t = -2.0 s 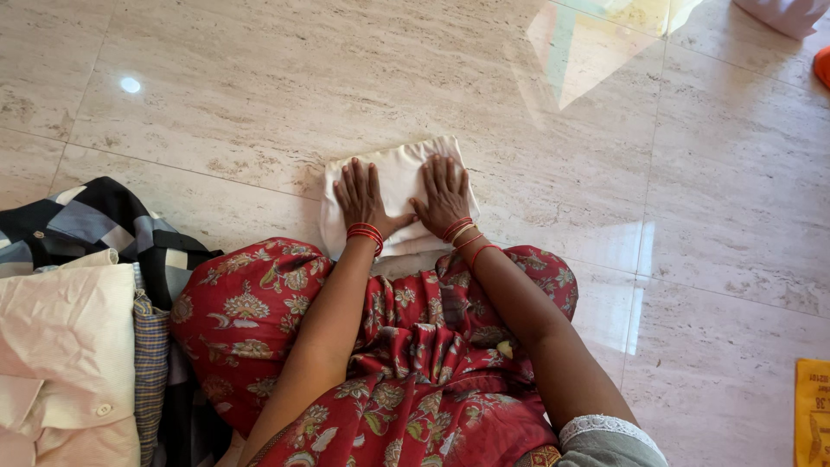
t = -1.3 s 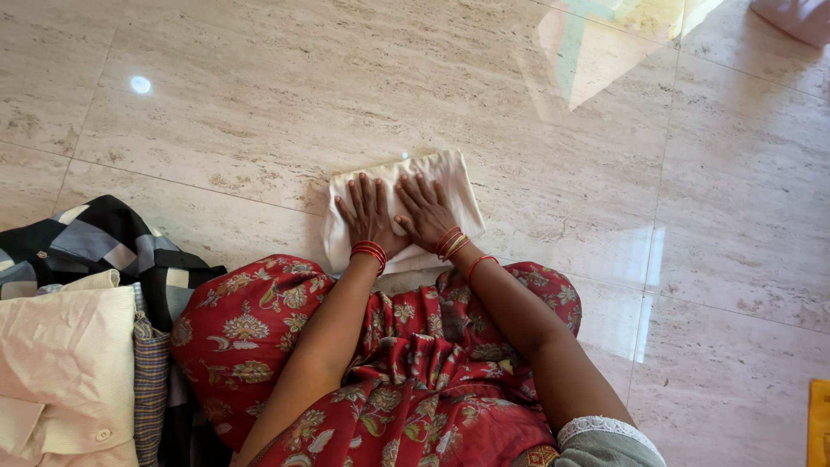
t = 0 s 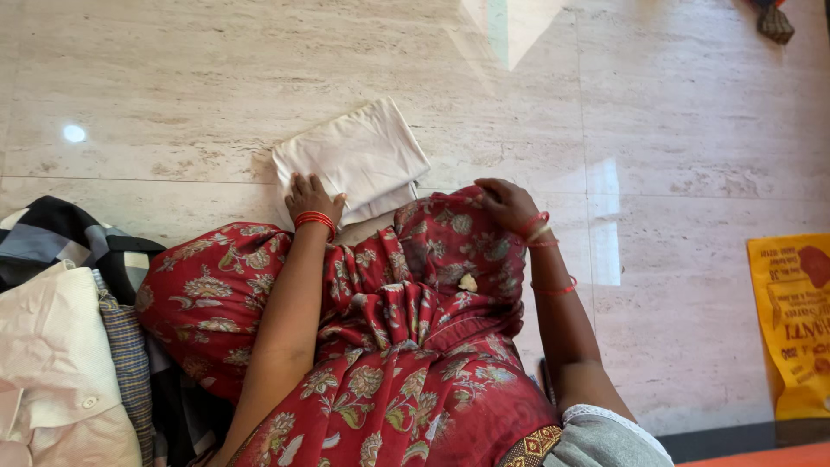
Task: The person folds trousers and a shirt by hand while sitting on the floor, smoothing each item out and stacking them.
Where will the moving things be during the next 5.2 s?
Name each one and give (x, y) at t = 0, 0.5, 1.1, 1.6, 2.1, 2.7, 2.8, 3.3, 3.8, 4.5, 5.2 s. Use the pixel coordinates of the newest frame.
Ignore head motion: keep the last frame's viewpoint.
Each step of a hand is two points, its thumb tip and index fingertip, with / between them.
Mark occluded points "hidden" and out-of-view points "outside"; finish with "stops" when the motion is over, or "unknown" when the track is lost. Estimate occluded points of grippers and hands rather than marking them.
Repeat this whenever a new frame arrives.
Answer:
cream folded trousers: (353, 162) (353, 162) (353, 162) (353, 162) (353, 162) (358, 162) (358, 161) (183, 216) outside outside outside
stack of folded shirts: (67, 370) (67, 370) (67, 370) (67, 370) (67, 370) (67, 370) (67, 370) (67, 370) (67, 370) (89, 360) (50, 402)
small pale food piece: (467, 282) (463, 282) (477, 261) outside hidden hidden hidden hidden hidden hidden hidden
left hand: (343, 195)/(309, 173) (346, 200)/(314, 179) (347, 202)/(316, 182) (349, 198)/(318, 175) (350, 197)/(320, 175) (333, 173)/(285, 180) (340, 169)/(297, 181) (183, 220)/(170, 189) outside (79, 367)/(40, 381) (43, 445)/(37, 431)
right hand: (480, 199)/(477, 182) (456, 294)/(457, 273) (475, 270)/(472, 254) outside outside (395, 162)/(420, 142) (395, 163)/(409, 153) (401, 140)/(387, 156) (373, 161)/(370, 157) (184, 402)/(135, 389) (126, 322)/(165, 250)

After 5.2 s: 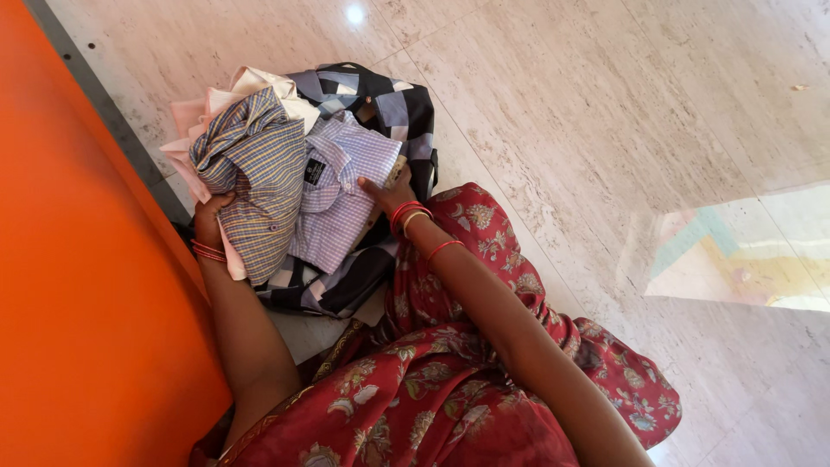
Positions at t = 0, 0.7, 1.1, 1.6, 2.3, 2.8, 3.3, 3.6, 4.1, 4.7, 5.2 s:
cream folded trousers: (188, 143) (231, 143) (477, 274) outside outside outside outside stops
stack of folded shirts: (288, 179) (343, 205) (574, 247) outside outside outside outside stops
dark grey collared shirt: hidden hidden hidden hidden hidden hidden hidden (376, 189) (376, 189) (360, 177) (355, 179)
left hand: (228, 193)/(233, 182) (298, 182)/(285, 167) (505, 231)/(511, 209) outside (658, 357)/(667, 351) (569, 258)/(573, 256) (565, 258)/(569, 255) (596, 290)/(597, 289) (389, 156)/(390, 148) (355, 200)/(315, 165) (347, 198)/(300, 165)
right hand: (359, 183)/(406, 168) (403, 257)/(407, 209) (528, 291)/(548, 249) outside (627, 459)/(649, 445) outside outside outside (443, 277)/(434, 261) (394, 275)/(379, 257) (395, 273)/(382, 257)

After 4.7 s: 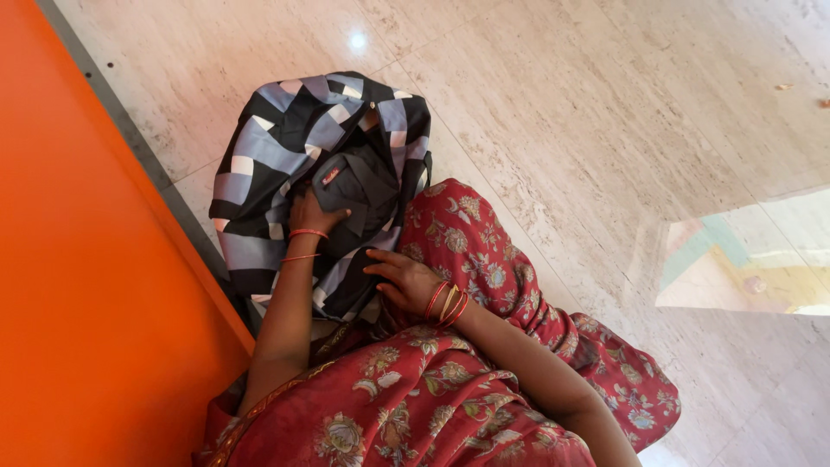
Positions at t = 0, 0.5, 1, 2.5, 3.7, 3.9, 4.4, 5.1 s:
dark grey collared shirt: (353, 192) (349, 194) (302, 113) (701, 306) (549, 245) (545, 215) (597, 222) (599, 211)
dark navy garment: hidden hidden (334, 219) outside outside outside outside outside
left hand: (349, 215)/(310, 182) (341, 213)/(296, 181) (288, 148)/(263, 118) (699, 298)/(664, 305) (626, 170)/(548, 182) (642, 93)/(603, 100) (526, 223)/(514, 206) (547, 275)/(511, 269)
right hand: (381, 288)/(366, 270) (381, 286)/(368, 271) (388, 278)/(377, 262) outside (611, 378)/(615, 373) (627, 330)/(619, 325) (677, 395)/(688, 390) outside

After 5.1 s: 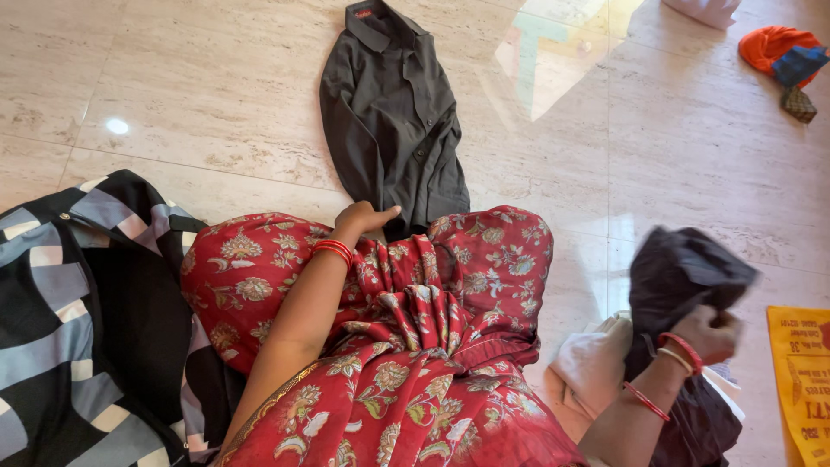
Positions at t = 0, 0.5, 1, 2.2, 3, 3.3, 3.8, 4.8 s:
dark grey collared shirt: (393, 123) (396, 125) (390, 114) (381, 129) (376, 127) (374, 129) (375, 131) (370, 136)
dark navy garment: (685, 324) (676, 356) stops
left hand: (399, 210)/(373, 227) (391, 226)/(382, 224) (327, 157)/(332, 166) (391, 211)/(387, 206) (393, 203)/(386, 209) (393, 206)/(385, 210) (392, 206)/(388, 209) (397, 236)/(395, 234)
right hand: (712, 312)/(716, 312) (417, 218)/(436, 215) (476, 179)/(480, 185) (404, 199)/(409, 197) (394, 208)/(396, 206) (396, 206)/(401, 205) (394, 208)/(394, 207) (400, 202)/(409, 190)

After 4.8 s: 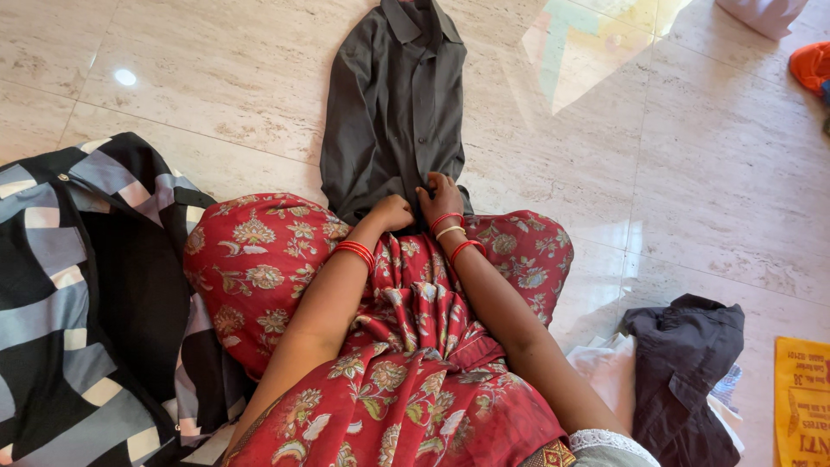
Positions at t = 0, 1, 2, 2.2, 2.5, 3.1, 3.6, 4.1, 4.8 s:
dark grey collared shirt: (394, 114) (393, 114) (392, 114) (392, 115) (393, 117) (394, 118) (395, 115) (394, 116) (397, 131)
left hand: (411, 221)/(409, 218) (409, 185)/(402, 189) (409, 190)/(404, 192) (407, 191)/(403, 192) (406, 183)/(399, 190) (408, 182)/(400, 192) (411, 183)/(403, 188) (400, 199)/(401, 194) (406, 185)/(401, 187)
right hand: (420, 187)/(430, 176) (415, 191)/(414, 191) (413, 194)/(412, 188) (412, 195)/(411, 188) (412, 197)/(412, 191) (413, 194)/(414, 185) (417, 188)/(417, 183) (445, 191)/(444, 168) (417, 191)/(420, 190)

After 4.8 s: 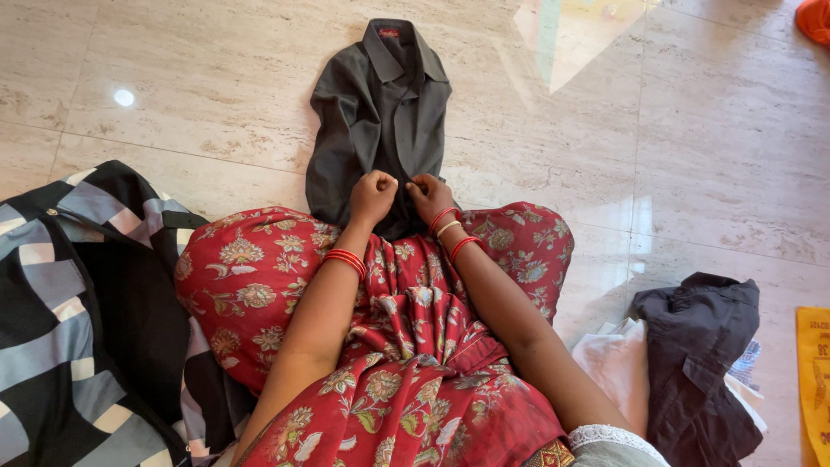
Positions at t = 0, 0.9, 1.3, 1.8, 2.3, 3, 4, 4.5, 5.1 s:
dark grey collared shirt: (381, 127) (376, 128) (377, 130) (376, 133) (377, 132) (377, 131) (386, 164) stops
left hand: (395, 182)/(390, 184) (397, 186)/(390, 186) (397, 186)/(388, 189) (400, 184)/(387, 188) (398, 179)/(389, 188) (393, 178)/(386, 184) (360, 191)/(348, 175) (349, 142)/(347, 137) (343, 135)/(333, 137)
right hand: (408, 186)/(412, 185) (404, 187)/(408, 181) (402, 192)/(405, 186) (405, 190)/(407, 186) (404, 187)/(404, 184) (439, 179)/(437, 161) (422, 169)/(421, 161) (456, 142)/(444, 140) (477, 126)/(452, 132)

